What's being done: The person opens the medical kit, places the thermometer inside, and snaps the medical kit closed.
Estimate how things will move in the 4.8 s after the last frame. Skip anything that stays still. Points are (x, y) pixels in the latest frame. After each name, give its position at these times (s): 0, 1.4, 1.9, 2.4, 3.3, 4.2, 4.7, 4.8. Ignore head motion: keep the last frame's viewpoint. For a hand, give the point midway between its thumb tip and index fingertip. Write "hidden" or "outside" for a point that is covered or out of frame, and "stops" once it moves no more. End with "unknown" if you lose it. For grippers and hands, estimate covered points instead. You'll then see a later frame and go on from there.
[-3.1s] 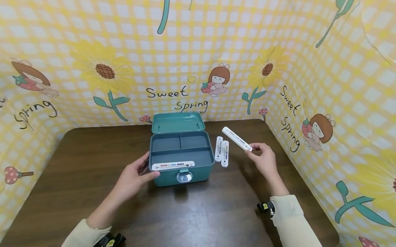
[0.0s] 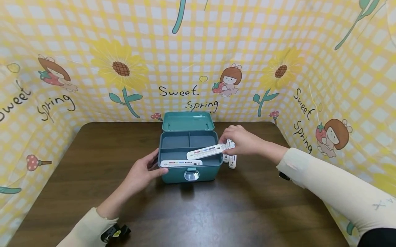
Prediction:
thermometer in white case: (207, 152) (186, 155) (183, 156) stops
right hand: (215, 149) (196, 154) (193, 155) (192, 156) (192, 157) (214, 140) (226, 144) (227, 146)

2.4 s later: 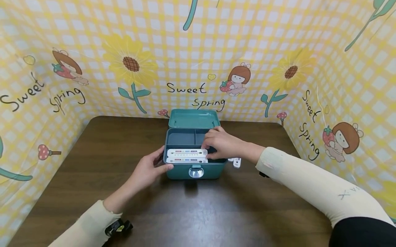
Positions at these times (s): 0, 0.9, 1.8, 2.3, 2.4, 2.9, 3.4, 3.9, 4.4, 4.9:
thermometer in white case: (237, 163) (237, 163) (237, 163) (237, 163) (237, 163) (237, 163) (237, 163) (245, 155) (246, 155) (248, 153)
right hand: (198, 153) (197, 154) (220, 139) (232, 143) (233, 145) (236, 152) (233, 157) (229, 160) (230, 162) (236, 161)

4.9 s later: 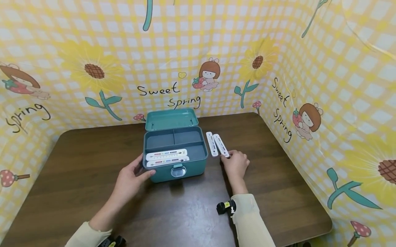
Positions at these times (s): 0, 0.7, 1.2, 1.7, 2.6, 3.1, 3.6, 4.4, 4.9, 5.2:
thermometer in white case: (221, 145) (223, 137) (223, 132) (219, 132) (210, 137) (203, 142) (197, 151) (191, 154) (184, 155) (178, 154)
right hand: (218, 154) (225, 147) (228, 142) (226, 140) (220, 139) (213, 142) (207, 147) (202, 152) (195, 152) (189, 152)

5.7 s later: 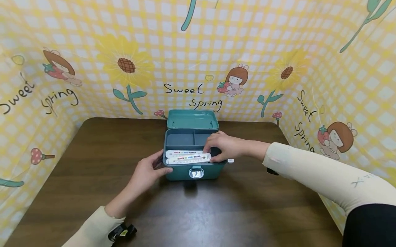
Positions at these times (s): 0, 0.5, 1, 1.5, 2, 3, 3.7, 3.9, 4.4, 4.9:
thermometer in white case: (230, 161) (230, 161) (230, 161) (230, 161) (230, 161) (236, 155) (236, 155) (237, 155) (242, 150) (248, 144)
right hand: (200, 157) (198, 159) (199, 157) (215, 135) (227, 143) (224, 152) (222, 158) (223, 158) (232, 153) (240, 147)

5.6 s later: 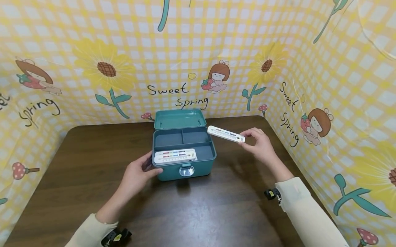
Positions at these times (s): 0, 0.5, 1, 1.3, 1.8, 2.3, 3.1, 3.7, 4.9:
thermometer in white case: (226, 134) (217, 141) (212, 144) (209, 145) (202, 147) (194, 148) (183, 150) (178, 151) (176, 151)
right hand: (232, 140) (225, 142) (219, 142) (216, 142) (209, 145) (203, 146) (192, 149) (188, 150) (185, 152)

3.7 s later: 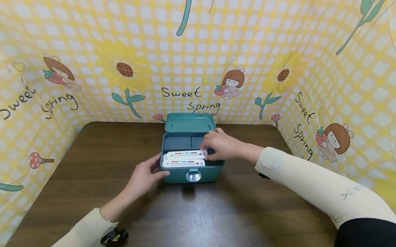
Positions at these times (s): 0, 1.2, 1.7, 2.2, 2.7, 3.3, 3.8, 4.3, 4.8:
left hand: (161, 161) (161, 161) (161, 162) (160, 162) (159, 160) (159, 158) (158, 152) (154, 140) (155, 133)
right hand: (197, 155) (193, 156) (193, 156) (196, 152) (202, 149) (206, 144) (212, 140) (215, 136) (213, 133)

